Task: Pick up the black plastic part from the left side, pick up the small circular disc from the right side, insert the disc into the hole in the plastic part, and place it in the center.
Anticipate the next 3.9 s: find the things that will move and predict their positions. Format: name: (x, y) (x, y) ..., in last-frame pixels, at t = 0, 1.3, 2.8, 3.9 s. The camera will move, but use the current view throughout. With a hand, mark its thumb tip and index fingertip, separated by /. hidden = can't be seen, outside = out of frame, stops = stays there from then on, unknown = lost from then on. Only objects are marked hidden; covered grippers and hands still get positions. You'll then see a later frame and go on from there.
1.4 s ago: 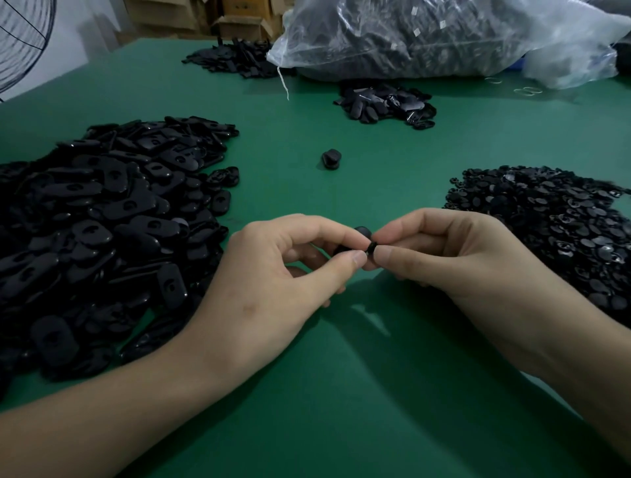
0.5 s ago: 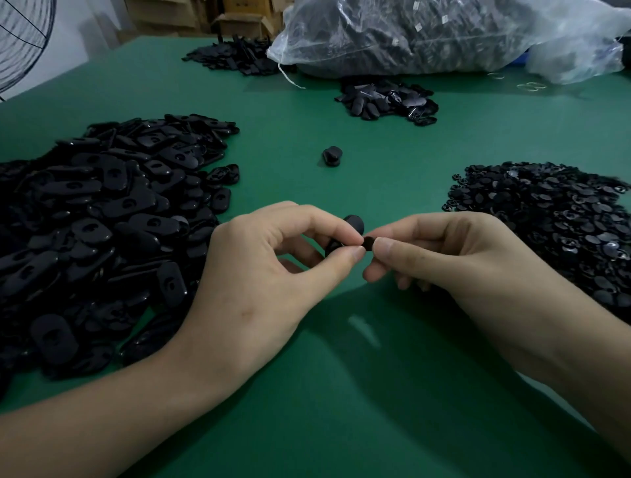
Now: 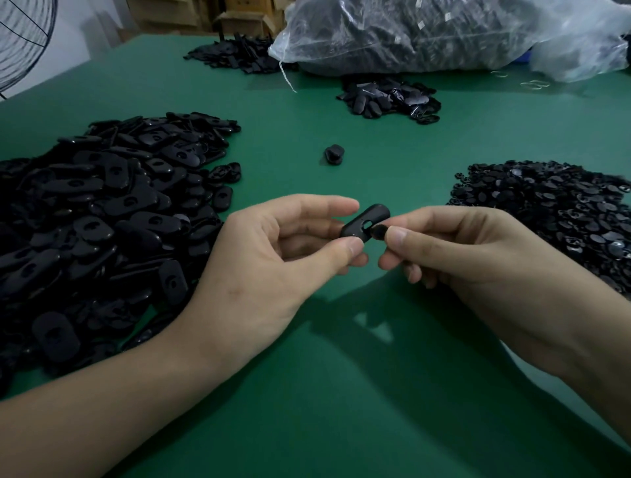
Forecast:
black oval plastic plate: (365, 223) (369, 234) stops
left hand: (354, 249)/(356, 209) (362, 257)/(362, 242) (362, 252)/(365, 240) (358, 250)/(369, 226)
right hand: (396, 239)/(371, 238) (380, 248)/(381, 254) (373, 250)/(378, 252) (373, 255)/(365, 240)

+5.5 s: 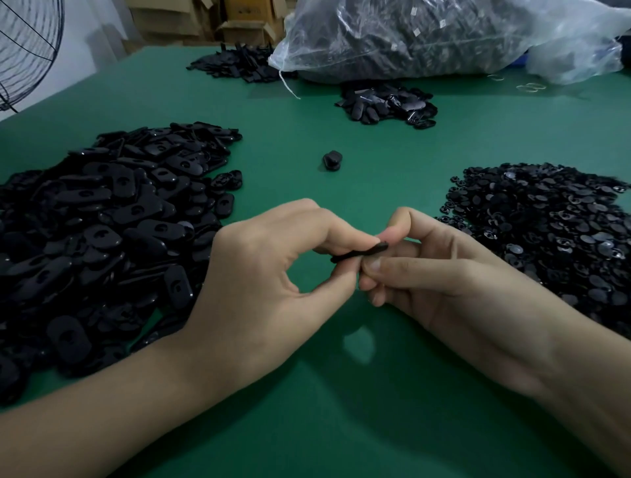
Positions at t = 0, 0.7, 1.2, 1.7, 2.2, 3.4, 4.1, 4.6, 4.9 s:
black oval plastic plate: (359, 252) (353, 204) (335, 155) stops
black oval plastic plate: hidden hidden hidden hidden (253, 187) (352, 267) (313, 246) (341, 242) (338, 238)
small black round disc: hidden hidden hidden hidden hidden (396, 216) (381, 233) (376, 237) (376, 237)
left hand: (354, 253)/(364, 247) (367, 235)/(362, 184) (343, 165)/(326, 131) (244, 179)/(239, 169) (256, 192)/(258, 187) (338, 269)/(342, 251) (333, 254)/(341, 224) (332, 259)/(346, 229) (319, 251)/(346, 216)
right hand: (367, 279)/(389, 253) (379, 227)/(373, 217) (377, 232)/(380, 216) (420, 232)/(433, 226) (430, 227)/(440, 221) (409, 225)/(395, 211) (395, 249)/(381, 227) (389, 244)/(369, 244) (392, 242)/(370, 244)

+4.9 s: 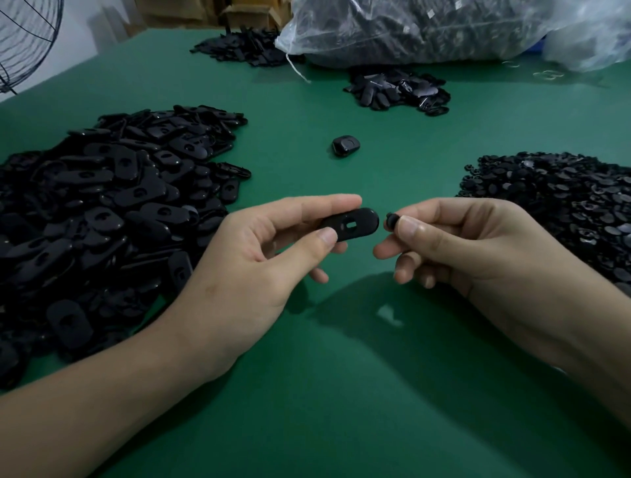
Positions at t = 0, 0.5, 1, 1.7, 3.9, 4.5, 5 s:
black oval plastic plate: (350, 224) (361, 238) (363, 242) (365, 249) (366, 233) (366, 249) (356, 236)
small black round disc: (392, 222) (381, 238) (375, 244) hidden hidden hidden hidden
left hand: (330, 238)/(359, 200) (347, 252)/(365, 220) (353, 259)/(371, 230) (360, 266)/(373, 242) unknown
right hand: (410, 227)/(385, 230) (381, 243)/(383, 247) (376, 249)/(382, 256) (373, 254)/(382, 262) (371, 253)/(371, 238) (377, 266)/(390, 248) (365, 242)/(382, 245)

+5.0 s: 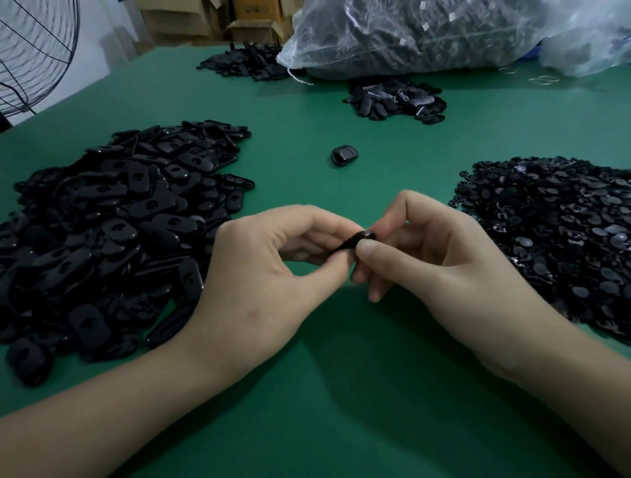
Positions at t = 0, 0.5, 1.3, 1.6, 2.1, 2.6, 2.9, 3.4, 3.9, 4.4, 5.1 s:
black oval plastic plate: (353, 241) (366, 240) (361, 161) stops
black oval plastic plate: (238, 181) (238, 181) (238, 181) (238, 181) (248, 177) (375, 235) (355, 261) (342, 253) (308, 258) (312, 250) (314, 251)
small black round disc: hidden hidden hidden hidden hidden hidden hidden (410, 207) (369, 242) (352, 255) (353, 251)
left hand: (348, 254)/(365, 236) (375, 274)/(389, 210) (354, 156)/(352, 125) (262, 165)/(268, 154) (258, 182)/(254, 174) (355, 221)/(375, 233) (335, 270)/(357, 241) (340, 260)/(356, 214) (339, 261)/(352, 249) (352, 267)/(346, 255) (341, 256)/(347, 261)
right hand: (360, 247)/(376, 250) (384, 223)/(385, 246) (414, 202)/(421, 197) (433, 196)/(430, 203) (474, 181)/(453, 170) (454, 208)/(455, 205) (453, 213)/(449, 215) (412, 208)/(417, 209) (384, 247)/(363, 236) (368, 270)/(369, 244) (351, 267)/(365, 232)

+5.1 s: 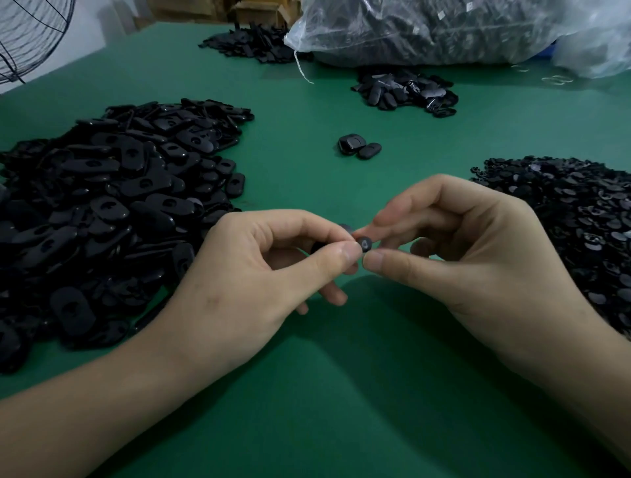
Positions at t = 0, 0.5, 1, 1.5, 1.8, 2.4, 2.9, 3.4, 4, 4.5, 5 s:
black oval plastic plate: (335, 238) (337, 234) (356, 231) (360, 235) (361, 236) (368, 242) (369, 248) (363, 237) (370, 242) (381, 254) (372, 242)
left hand: (351, 248)/(356, 254) (349, 249)/(355, 249) (351, 257)/(348, 234) (354, 259)/(356, 244) (352, 260)/(354, 247) (358, 267)/(361, 256) (352, 252)/(365, 250) (358, 256)/(361, 246) (359, 255)/(380, 238) unknown
right hand: (362, 261)/(378, 223) (375, 247)/(367, 256) (379, 239)/(369, 251) (368, 245)/(374, 258) (365, 253)/(373, 260) (365, 255)/(380, 271) (359, 260)/(378, 246) (366, 263)/(359, 239) (373, 271)/(376, 245) (378, 283)/(385, 255) (363, 256)/(394, 248)

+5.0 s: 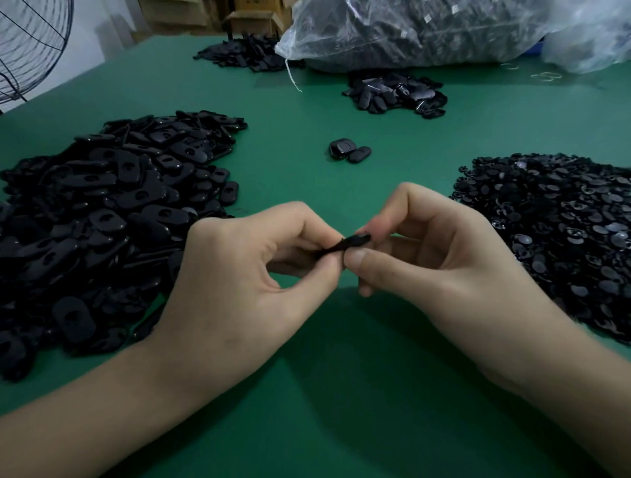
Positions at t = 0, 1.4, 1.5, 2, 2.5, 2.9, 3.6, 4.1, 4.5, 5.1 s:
black oval plastic plate: (345, 244) (367, 148) stops
black oval plastic plate: hidden hidden hidden hidden hidden hidden (314, 131) (355, 252) (358, 252) (336, 240)
left hand: (333, 256)/(336, 255) (379, 156)/(378, 132) (377, 155)/(371, 123) (251, 135)/(237, 118) (240, 133)/(258, 132) (257, 146)/(267, 127) (321, 123)/(324, 129) (348, 271)/(355, 224) (346, 267)/(357, 222) (333, 252)/(335, 201)
right hand: (347, 258)/(376, 249) (390, 218)/(394, 228) (392, 216)/(393, 227) (415, 219)/(433, 195) (417, 221)/(427, 215) (416, 220)/(429, 196) (445, 210)/(448, 175) (454, 207)/(448, 205) (432, 203)/(435, 201) (395, 226)/(384, 216)

